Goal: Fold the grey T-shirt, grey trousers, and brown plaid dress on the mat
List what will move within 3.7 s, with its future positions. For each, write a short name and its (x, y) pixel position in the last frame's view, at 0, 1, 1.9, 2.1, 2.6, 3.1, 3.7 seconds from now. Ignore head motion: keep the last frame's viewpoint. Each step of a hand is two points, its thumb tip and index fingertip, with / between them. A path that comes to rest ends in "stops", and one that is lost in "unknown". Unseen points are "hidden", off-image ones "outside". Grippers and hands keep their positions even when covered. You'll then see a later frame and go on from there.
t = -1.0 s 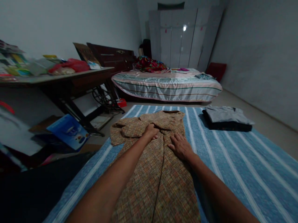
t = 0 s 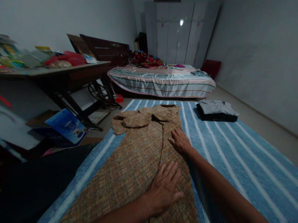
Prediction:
brown plaid dress: (147, 155) (150, 135) (155, 130) (156, 131) (156, 132) (157, 132) (151, 130)
right hand: (169, 139)/(172, 132) (165, 126)/(167, 123) (163, 123)/(166, 118) stops

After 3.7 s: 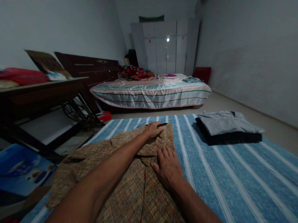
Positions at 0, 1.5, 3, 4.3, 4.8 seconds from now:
brown plaid dress: (133, 177) (132, 179) (120, 198) (124, 196) (117, 200)
left hand: (163, 128)/(162, 129) (153, 136)/(154, 136) (89, 176)/(89, 179) unknown
right hand: (153, 163)/(158, 151) (154, 152)/(158, 144) (156, 148)/(161, 145) (155, 150)/(162, 145) (154, 150)/(162, 143)

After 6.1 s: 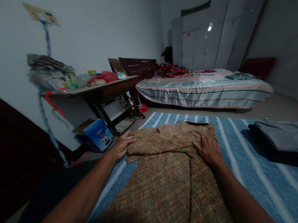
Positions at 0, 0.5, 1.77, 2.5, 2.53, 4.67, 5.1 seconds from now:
left hand: (137, 140)/(133, 131) (137, 145)/(134, 135) (137, 141)/(138, 138) (141, 129)/(141, 126) (141, 129)/(141, 126) unknown
right hand: (194, 143)/(201, 139) (195, 143)/(201, 140) (194, 141)/(200, 138) (194, 140)/(200, 137) (195, 139)/(200, 136) (204, 161)/(204, 162) (205, 165)/(202, 167)

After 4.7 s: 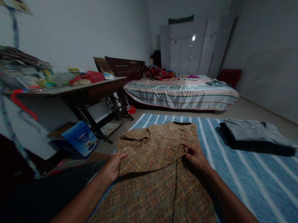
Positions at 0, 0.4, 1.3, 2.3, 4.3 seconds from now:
right hand: (187, 155)/(187, 155) (188, 158)/(186, 160) (178, 149)/(175, 147) (182, 135)/(181, 133) (182, 128)/(180, 124)

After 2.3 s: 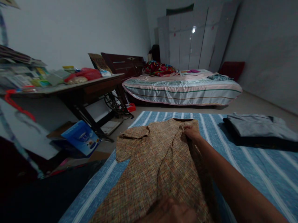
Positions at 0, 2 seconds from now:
right hand: (183, 132)/(182, 130) (183, 125)/(181, 121)

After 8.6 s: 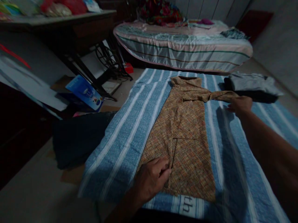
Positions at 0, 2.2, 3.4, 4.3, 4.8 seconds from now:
left hand: (168, 170)/(167, 175) (168, 174)/(165, 180) (165, 158)/(167, 150) (169, 162)/(168, 147) (167, 157)/(167, 145)
right hand: (231, 94)/(230, 95) (179, 106)/(181, 99) unknown

